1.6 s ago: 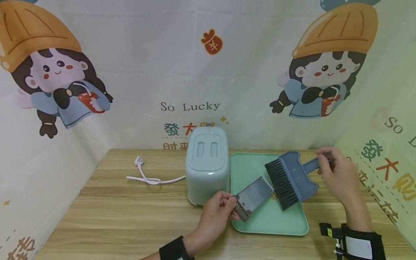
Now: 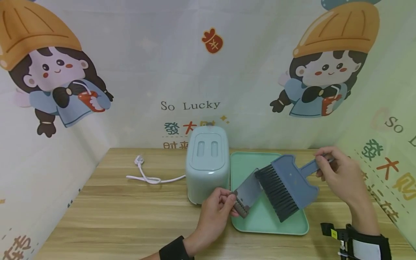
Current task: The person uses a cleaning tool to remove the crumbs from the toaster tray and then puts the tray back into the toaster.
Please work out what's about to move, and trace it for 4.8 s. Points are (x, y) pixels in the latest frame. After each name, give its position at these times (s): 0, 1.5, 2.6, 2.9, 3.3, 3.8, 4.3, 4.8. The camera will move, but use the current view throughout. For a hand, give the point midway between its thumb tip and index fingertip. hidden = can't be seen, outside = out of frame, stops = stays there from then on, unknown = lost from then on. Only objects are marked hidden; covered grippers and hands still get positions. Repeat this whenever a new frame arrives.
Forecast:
blue hand brush with black bristles: (293, 182) (302, 184) (293, 164) (292, 154) (297, 160) (274, 174) (302, 160) (290, 169)
metal crumb tray with gray handle: (248, 193) (250, 191) (251, 194) (253, 194) (251, 194) (245, 202) (253, 196) (250, 194)
right hand: (304, 154) (306, 155) (303, 147) (308, 144) (309, 146) (289, 151) (314, 146) (303, 149)

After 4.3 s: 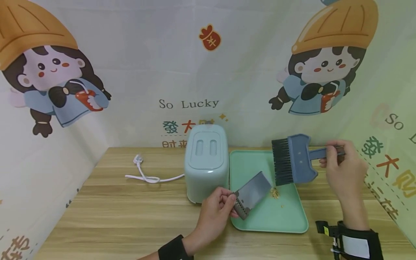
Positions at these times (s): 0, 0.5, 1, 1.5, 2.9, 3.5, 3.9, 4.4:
blue hand brush with black bristles: (300, 158) (289, 167) (301, 156) (329, 152) (329, 179) (329, 180) (329, 182) (329, 184)
right hand: (313, 144) (302, 147) (319, 151) (341, 158) (330, 186) (329, 188) (326, 190) (323, 194)

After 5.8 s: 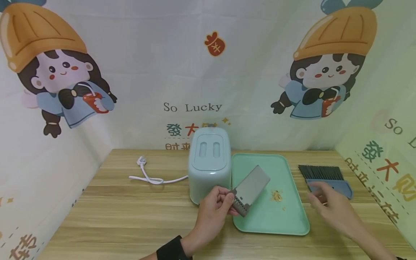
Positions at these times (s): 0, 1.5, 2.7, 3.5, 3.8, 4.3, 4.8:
metal crumb tray with gray handle: (250, 190) (258, 198) (212, 232) (209, 222) (209, 220) (208, 216) (208, 214)
left hand: (226, 190) (199, 149) (197, 146) (196, 146) unknown
right hand: (293, 187) (252, 209) (217, 244) (209, 223) (210, 217) (212, 213) (213, 210)

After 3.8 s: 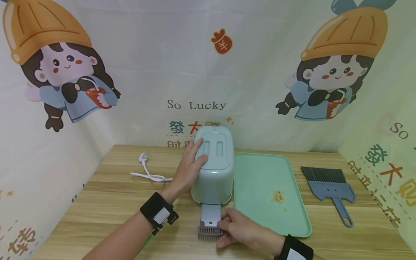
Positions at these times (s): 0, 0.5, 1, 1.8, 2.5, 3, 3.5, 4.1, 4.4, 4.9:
metal crumb tray with gray handle: (211, 219) (210, 215) (210, 213) (211, 213) (211, 212) (211, 211) (211, 209) (211, 208) stops
right hand: (212, 216) (213, 212) (214, 209) (226, 198) (221, 191) (221, 189) (222, 187) stops

